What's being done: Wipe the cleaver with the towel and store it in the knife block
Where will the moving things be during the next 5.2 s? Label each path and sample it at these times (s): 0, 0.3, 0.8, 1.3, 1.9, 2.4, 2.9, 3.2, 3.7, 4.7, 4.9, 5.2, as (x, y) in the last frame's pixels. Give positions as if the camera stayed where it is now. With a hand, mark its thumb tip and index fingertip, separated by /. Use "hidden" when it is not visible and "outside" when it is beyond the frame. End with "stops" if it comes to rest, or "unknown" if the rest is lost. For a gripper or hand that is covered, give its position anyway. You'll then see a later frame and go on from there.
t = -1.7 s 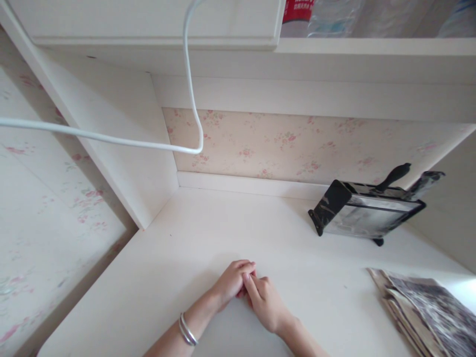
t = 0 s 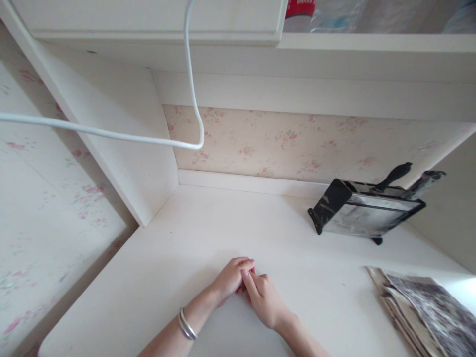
left hand: (257, 261)/(254, 276) (257, 261)/(254, 276) (256, 260)/(254, 277) (256, 261)/(254, 274) (248, 273)/(253, 274) stops

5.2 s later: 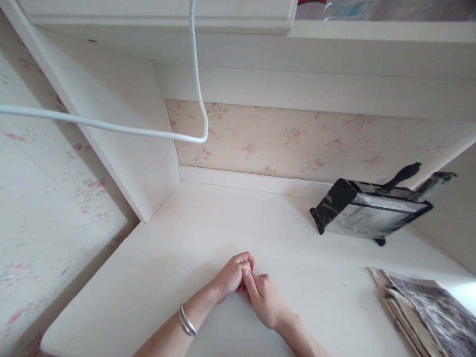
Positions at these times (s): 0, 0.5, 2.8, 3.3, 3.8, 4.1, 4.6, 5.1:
black and steel knife block: (368, 211) (368, 211) (379, 212) (369, 211) (322, 188) (286, 185) (263, 186) (263, 186)
cleaver with mottled handle: (431, 186) (431, 186) (431, 186) (430, 184) (368, 158) (325, 155) (290, 158) (290, 159)
black-handled honing steel: (396, 180) (396, 180) (396, 180) (390, 177) (337, 155) (297, 150) (270, 153) (269, 155)
left hand: (250, 270)/(253, 271) (250, 272)/(253, 272) (364, 223)/(345, 195) (360, 227)/(337, 196) (309, 209)/(306, 179) (268, 199)/(271, 172) (243, 200)/(249, 174) (248, 205)/(242, 181)
right hand: (244, 271)/(243, 297) (245, 270)/(242, 297) (436, 209)/(421, 210) (424, 199)/(410, 204) (367, 172)/(358, 179) (320, 171)/(315, 176) (286, 178)/(285, 176) (287, 182)/(295, 170)

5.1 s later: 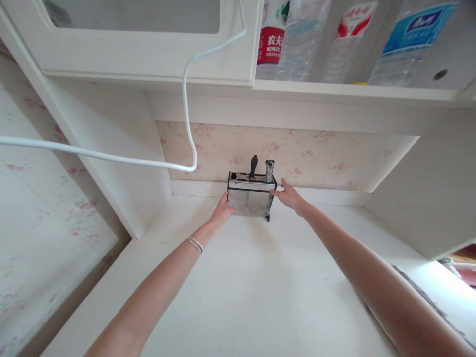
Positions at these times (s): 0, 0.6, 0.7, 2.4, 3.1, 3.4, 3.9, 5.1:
cleaver with mottled handle: (269, 172) (269, 169) (269, 169) (287, 271) (268, 273) (268, 273) (235, 280) (172, 287)
black-handled honing steel: (253, 168) (253, 168) (253, 168) hidden (253, 142) (247, 136) (198, 181) (124, 308)
left hand: (237, 214)/(231, 192) (240, 284)/(243, 281) (240, 284)/(243, 281) unknown
right hand: (269, 190)/(276, 179) (261, 174)/(266, 177) (261, 173)/(266, 175) (304, 291)/(301, 277) (279, 299)/(279, 287) (279, 301)/(279, 288) (245, 307)/(246, 300) (171, 331)/(163, 334)

